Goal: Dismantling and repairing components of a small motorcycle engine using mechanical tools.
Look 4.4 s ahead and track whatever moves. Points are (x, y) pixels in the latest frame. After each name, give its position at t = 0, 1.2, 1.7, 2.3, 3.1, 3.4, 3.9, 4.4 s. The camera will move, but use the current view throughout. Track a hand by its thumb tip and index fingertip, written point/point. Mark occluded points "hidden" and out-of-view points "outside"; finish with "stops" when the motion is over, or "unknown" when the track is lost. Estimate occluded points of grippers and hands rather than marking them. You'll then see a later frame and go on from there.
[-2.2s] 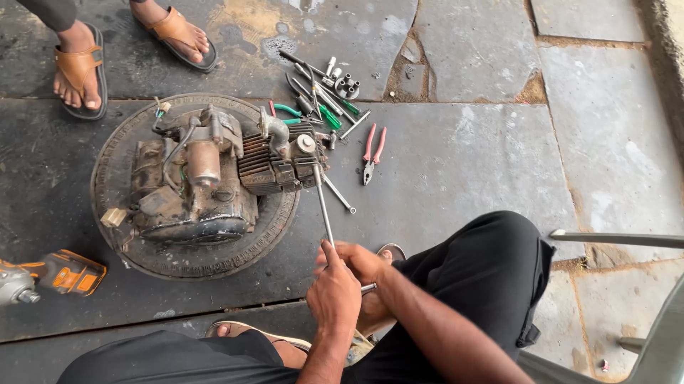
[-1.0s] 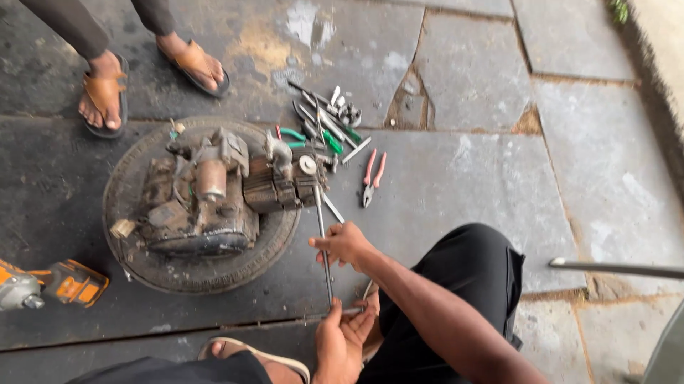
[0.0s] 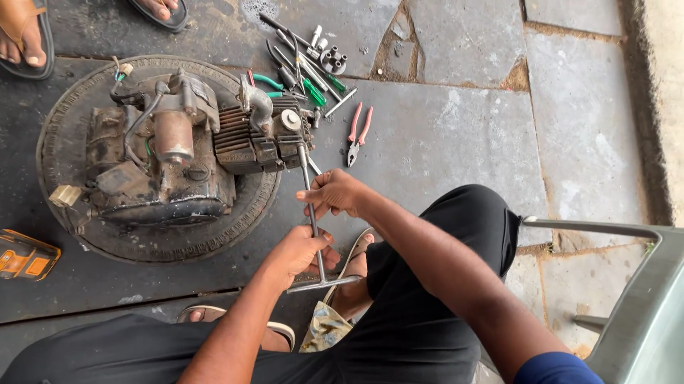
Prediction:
steel T-handle socket wrench: (313, 219) (312, 218) (310, 215) (313, 213) (314, 212) (314, 210) (311, 219) (323, 234)
left hand: (328, 232)/(333, 241) (332, 227)/(331, 236) (335, 227)/(331, 235) (334, 228)/(331, 238) (331, 227)/(328, 236) (335, 233)/(333, 242) (331, 251)/(331, 254) (332, 260)/(329, 257)
right hand: (300, 195)/(311, 202) (299, 192)/(311, 199) (303, 185)/(317, 189) (303, 179)/(299, 190) (307, 180)/(301, 188) (304, 168)/(295, 184) (302, 195)/(300, 206) (323, 173)/(314, 178)

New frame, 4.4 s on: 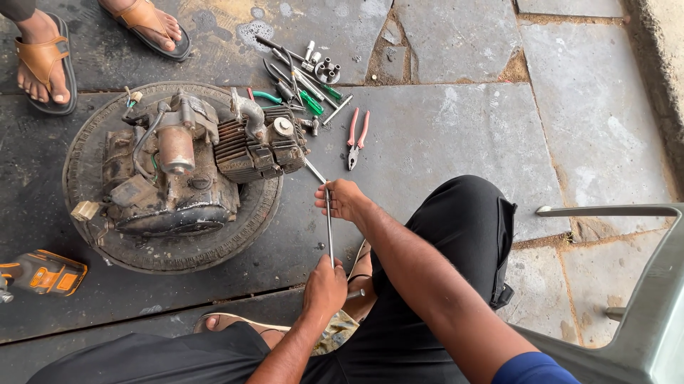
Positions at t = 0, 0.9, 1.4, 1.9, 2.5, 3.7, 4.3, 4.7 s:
steel T-handle socket wrench: (330, 243) (321, 229) (320, 226) stops
left hand: (339, 267)/(337, 264) (331, 253)/(325, 250) (334, 250)/(321, 243) (334, 248)/(322, 240) (343, 272)/(315, 242) (330, 258)/(311, 235) (333, 252)/(314, 234) (326, 247)/(319, 233)
right hand: (329, 184)/(320, 189) (333, 191)/(338, 196) (308, 174)/(297, 178) (308, 171)/(301, 176) (305, 173)/(300, 170) (311, 170)/(304, 173) (322, 182)/(314, 196) (312, 237)/(308, 244)

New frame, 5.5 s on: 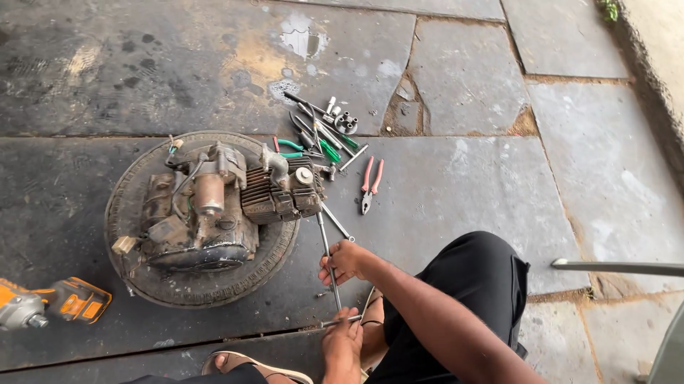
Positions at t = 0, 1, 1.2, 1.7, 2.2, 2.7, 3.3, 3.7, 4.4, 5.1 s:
left hand: (342, 317)/(344, 310) (337, 336)/(310, 343) (330, 316)/(340, 316) (295, 333)/(307, 342) (339, 291)/(339, 298) (339, 290)/(339, 291) (342, 285)/(343, 288) (345, 284)/(343, 286) (342, 278)/(343, 286) (343, 278)/(342, 287)
right hand: (324, 257)/(322, 265) (326, 249)/(320, 258) (324, 249)/(315, 258) (323, 253)/(320, 261) (321, 249)/(318, 259) (314, 250)/(321, 256) (317, 240)/(321, 253) stops

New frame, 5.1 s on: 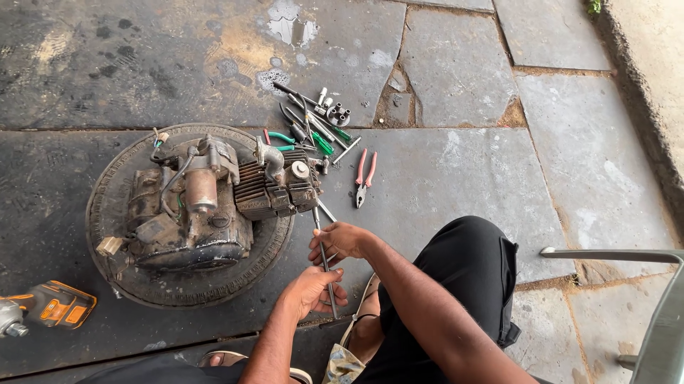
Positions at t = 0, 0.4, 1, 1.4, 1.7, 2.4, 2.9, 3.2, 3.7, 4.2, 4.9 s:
steel T-handle socket wrench: (325, 263) (330, 263) (325, 261) (328, 264) (327, 264) (327, 263) (323, 269) (321, 276) (311, 263) (312, 309) (286, 207)
left hand: (339, 267)/(337, 277) (341, 268)/(340, 278) (341, 274)/(340, 275) (345, 273)/(341, 278) (343, 270)/(335, 277) (341, 266)/(339, 274) (331, 280)/(333, 285) (328, 291)/(332, 294) (315, 269)/(316, 281) (311, 300)/(324, 301) (263, 246)/(264, 247)
right hand: (314, 232)/(317, 246) (310, 240)/(327, 249) (313, 236)/(313, 246) (313, 231)/(314, 242) (313, 233)/(326, 242) (312, 237)/(326, 242) (322, 204)/(318, 209) (329, 222)/(326, 224) (343, 253)/(341, 250) (330, 285)/(336, 283) (332, 195)/(302, 213)

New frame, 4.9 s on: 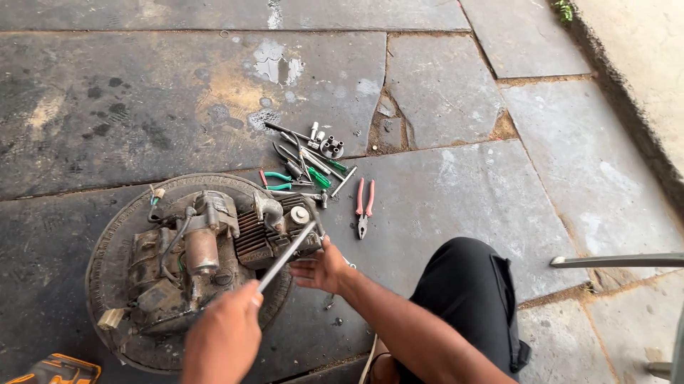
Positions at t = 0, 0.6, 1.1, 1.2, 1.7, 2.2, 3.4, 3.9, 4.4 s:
steel T-handle socket wrench: (280, 262) (261, 233) (252, 236) (255, 229) (256, 233) (253, 236) hidden hidden hidden
second steel T-handle socket wrench: (323, 163) (323, 163) (323, 163) (323, 163) (323, 163) (323, 163) (323, 163) (310, 170) (323, 178)
left hand: (260, 309)/(261, 307) (239, 276)/(240, 251) (222, 279)/(231, 247) (225, 277)/(231, 245) (222, 277)/(232, 249) (215, 276)/(226, 247) unknown
right hand: (327, 235)/(298, 256) (314, 227)/(297, 243) (313, 230)/(295, 246) (313, 229)/(295, 246) (314, 228)/(296, 245) (315, 230)/(296, 245) (343, 209)/(347, 205) (342, 200)/(344, 202) (338, 201)/(341, 206)

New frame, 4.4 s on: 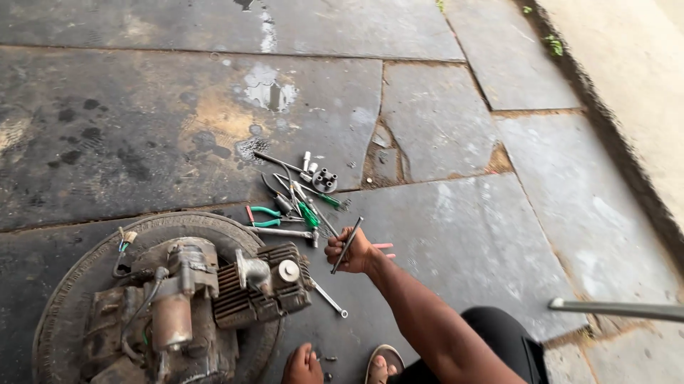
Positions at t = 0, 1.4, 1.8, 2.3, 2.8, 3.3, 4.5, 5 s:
second steel T-handle socket wrench: (324, 219) (394, 362) (392, 348) (348, 314) (320, 339) outside (269, 349) outside
left hand: (308, 364)/(305, 358) (281, 366)/(282, 356) outside outside outside outside outside outside
right hand: (340, 237)/(343, 243) (342, 312)/(344, 318) (330, 317)/(328, 322) (295, 330)/(301, 330) (272, 377)/(277, 377) outside (286, 368)/(288, 355) outside

